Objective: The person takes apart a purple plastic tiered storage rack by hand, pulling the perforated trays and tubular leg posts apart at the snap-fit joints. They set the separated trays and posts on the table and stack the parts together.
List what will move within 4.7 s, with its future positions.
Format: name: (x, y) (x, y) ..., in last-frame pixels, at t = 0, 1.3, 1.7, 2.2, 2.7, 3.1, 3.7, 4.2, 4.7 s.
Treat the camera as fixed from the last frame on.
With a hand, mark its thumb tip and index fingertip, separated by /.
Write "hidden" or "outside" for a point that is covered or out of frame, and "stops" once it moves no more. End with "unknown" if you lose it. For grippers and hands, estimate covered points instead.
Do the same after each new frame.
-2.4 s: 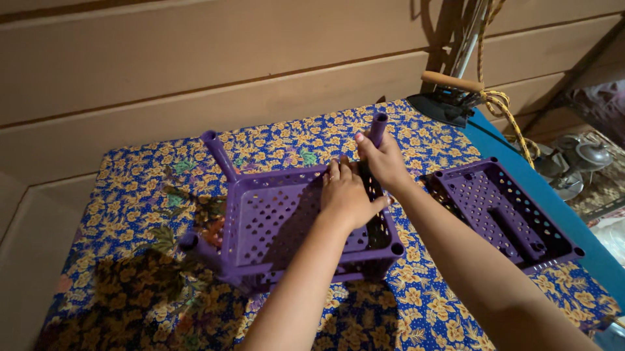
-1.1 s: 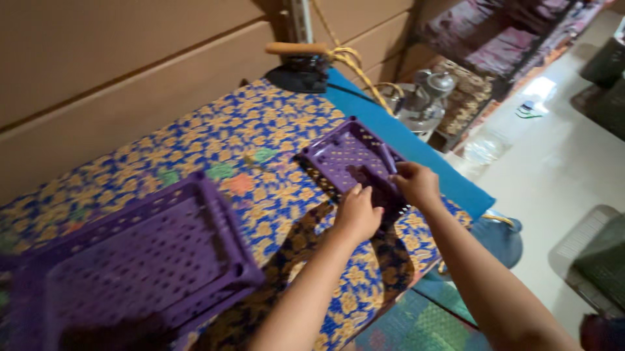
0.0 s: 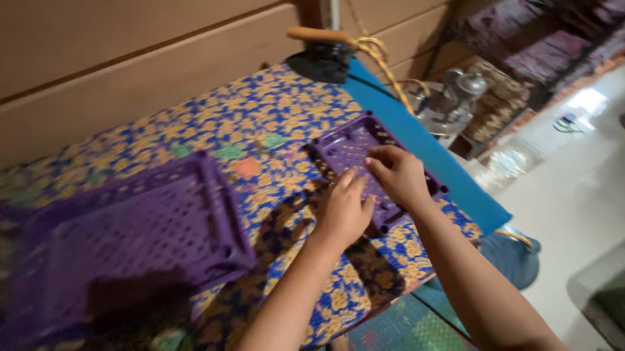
purple tubular post: hidden (38, 276) (44, 272) (59, 244) (280, 170) (392, 176) (374, 179) (373, 174) (383, 185)
left hand: (371, 197)/(362, 176) (114, 260)/(102, 238) (152, 252)/(144, 237) (109, 281)/(49, 259) (248, 252)/(228, 213) (372, 222)/(364, 195) (375, 212)/(373, 202) (373, 202)/(369, 190) (261, 196)/(248, 176)
right hand: (368, 161)/(373, 152) (58, 277)/(75, 265) (55, 261)/(86, 271) (104, 245)/(92, 206) (292, 187)/(300, 159) (393, 198)/(400, 176) (383, 194)/(385, 191) (376, 183)/(380, 177) (255, 172)/(255, 167)

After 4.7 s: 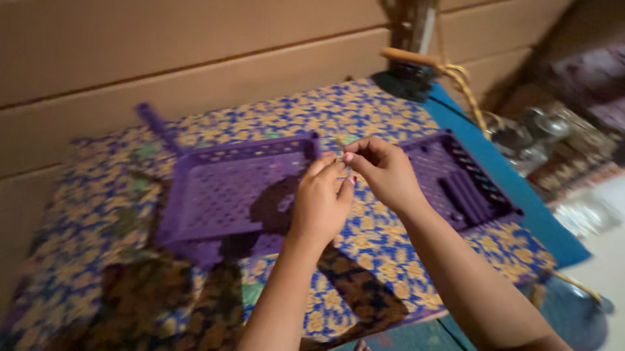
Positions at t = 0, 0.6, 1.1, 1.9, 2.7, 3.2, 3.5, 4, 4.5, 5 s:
purple perforated tray with legs: (284, 232) (284, 232) (284, 232) (284, 232) hidden hidden hidden hidden hidden (250, 246)
purple tubular post: (159, 130) (159, 130) (174, 130) (175, 129) (302, 114) (446, 183) (437, 192) (434, 196) (446, 203) (446, 203)
left hand: (351, 178)/(343, 160) (198, 160)/(183, 146) (235, 160)/(229, 144) (235, 168)/(230, 147) (310, 168)/(299, 136) (444, 219)/(432, 190) (435, 224)/(425, 204) (430, 229)/(423, 213) (394, 241)/(392, 226) (308, 231)/(306, 226)
right hand: (347, 158)/(347, 154) (214, 146)/(223, 127) (197, 137)/(205, 129) (191, 125)/(203, 139) (325, 130)/(322, 126) (443, 204)/(445, 193) (434, 211)/(443, 203) (432, 218)/(441, 208) (380, 199)/(381, 194) (343, 224)/(345, 203)

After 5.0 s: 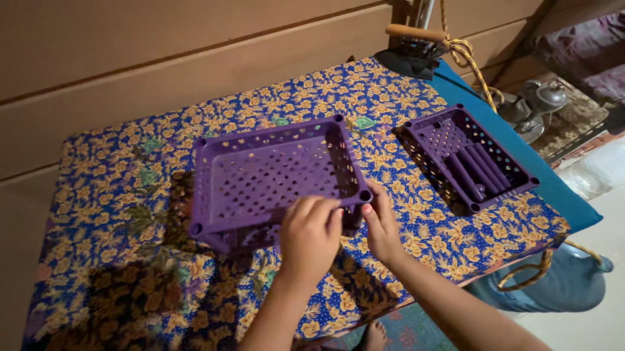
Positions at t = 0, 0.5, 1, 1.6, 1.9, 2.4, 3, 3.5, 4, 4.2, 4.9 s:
purple perforated tray: (276, 177) (276, 178) (276, 178) (287, 159) (284, 157) (282, 177) (288, 170) (303, 147) (294, 149) (294, 153) (286, 189)
purple perforated tray with legs: (269, 234) (270, 234) (270, 238) (277, 211) (275, 208) (288, 221) (290, 217) (292, 198) (302, 203) (293, 200) (286, 249)
left hand: (337, 213)/(334, 208) (354, 203)/(352, 198) (356, 201)/(354, 193) (329, 200)/(312, 209) (329, 169)/(323, 173) (365, 193)/(357, 193) (366, 196)/(357, 196) (353, 199)/(334, 200) (318, 169)/(306, 166) (363, 177)/(348, 174) (375, 185)/(366, 184)
right hand: (366, 205)/(364, 184) (365, 205)/(366, 191) (363, 202)/(365, 189) (388, 163)/(394, 145) (372, 158)/(367, 142) (367, 191)/(361, 178) (365, 190)/(364, 178) (355, 221)/(358, 199) (372, 152)/(391, 127) (366, 137)/(374, 117) (379, 185)/(377, 172)

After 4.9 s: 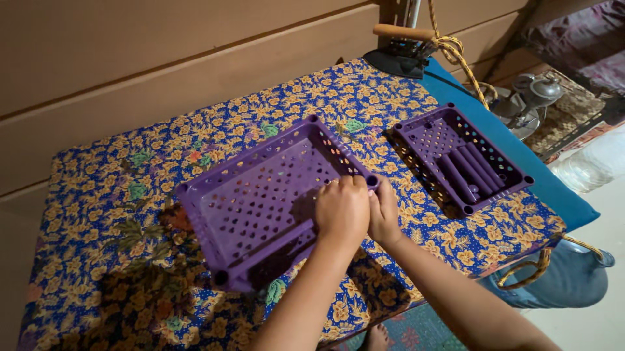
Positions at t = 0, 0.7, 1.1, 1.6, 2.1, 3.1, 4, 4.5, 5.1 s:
purple perforated tray: (273, 200) (277, 190) (275, 171) (270, 175) (259, 178) (272, 184) (298, 175) (300, 172) (307, 181)
purple perforated tray with legs: (278, 258) (278, 249) (270, 227) (274, 227) (264, 222) (274, 236) (300, 230) (299, 227) (303, 238)
left hand: (365, 190)/(357, 189) (360, 192)/(355, 194) (346, 209)/(343, 199) (369, 165)/(342, 167) (329, 186)/(327, 184) (173, 189)/(163, 176) (221, 221)/(207, 208) (214, 169)/(210, 159) (231, 145)/(241, 134)
right hand: (370, 189)/(368, 176) (365, 192)/(370, 177) (371, 211)/(367, 187) (353, 144)/(354, 122) (348, 158)/(340, 149) (376, 172)/(371, 172) (390, 219)/(381, 203) (392, 211)/(380, 198) (410, 211)/(396, 199)

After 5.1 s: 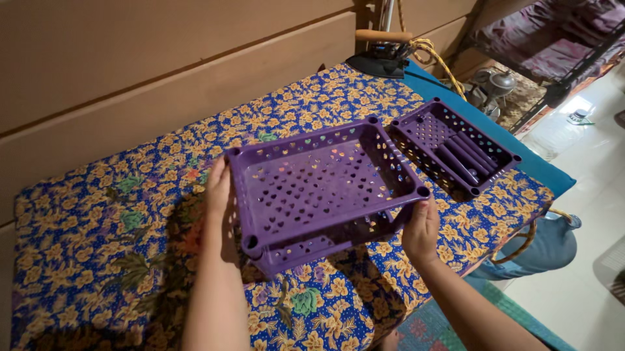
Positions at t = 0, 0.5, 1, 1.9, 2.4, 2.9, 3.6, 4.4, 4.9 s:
purple perforated tray: (317, 185) (312, 187) (309, 180) (308, 190) (313, 197) (308, 193) (300, 175) (439, 144) (436, 151)
purple perforated tray with legs: (322, 244) (319, 244) (317, 240) (314, 244) (315, 253) (315, 252) (319, 231) stops
purple tubular post: (400, 216) (398, 216) (397, 211) (397, 213) (399, 228) (398, 229) (401, 240) stops
left hand: (231, 159)/(240, 146) (224, 162)/(235, 156) (221, 163)/(225, 149) (216, 174)/(227, 164) (215, 175)/(224, 163) (209, 174)/(216, 162) (193, 136)/(203, 130) (377, 146)/(367, 147) (381, 169)/(381, 171)
right hand: (425, 200)/(406, 191) (421, 199)/(405, 190) (409, 189)/(404, 179) (362, 122)/(349, 133) (376, 129)/(363, 130) (371, 125)/(362, 119) (383, 138)/(371, 125) (495, 125)/(494, 119) (487, 130)/(479, 117)

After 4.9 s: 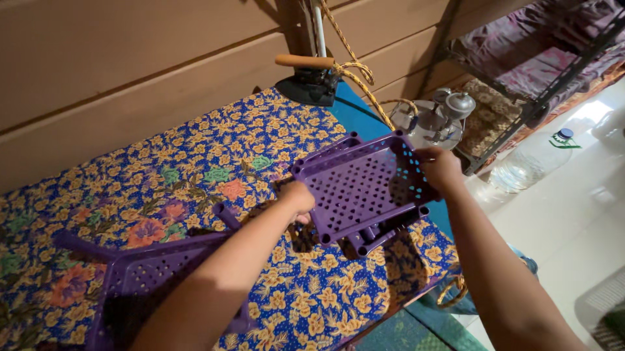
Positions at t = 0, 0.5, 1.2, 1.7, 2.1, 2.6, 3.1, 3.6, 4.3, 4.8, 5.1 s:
purple perforated tray with legs: (166, 292) (166, 292) (166, 292) (166, 292) (181, 282) (183, 281) (181, 278) stops
purple tubular post: (229, 322) (229, 322) (229, 322) (229, 322) (268, 285) (268, 288) (277, 263) (340, 197) (349, 181) (357, 191) (357, 191)
left hand: (311, 201)/(314, 202) (314, 205)/(305, 209) (244, 211)/(241, 195) (260, 322)/(260, 300) (265, 295)/(268, 293) (278, 294)/(273, 295) (281, 285)/(274, 282) (311, 262)/(310, 255) (354, 210)/(349, 204) (291, 215)/(289, 211) (259, 229)/(244, 217)
right hand: (423, 163)/(416, 148) (412, 160)/(412, 146) (315, 191)/(313, 182) (270, 311)/(255, 286) (276, 271)/(278, 266) (272, 263)/(279, 281) (285, 263)/(292, 250) (353, 208)/(369, 190) (360, 192)/(367, 176) (299, 194)/(303, 185) (249, 217)/(254, 193)

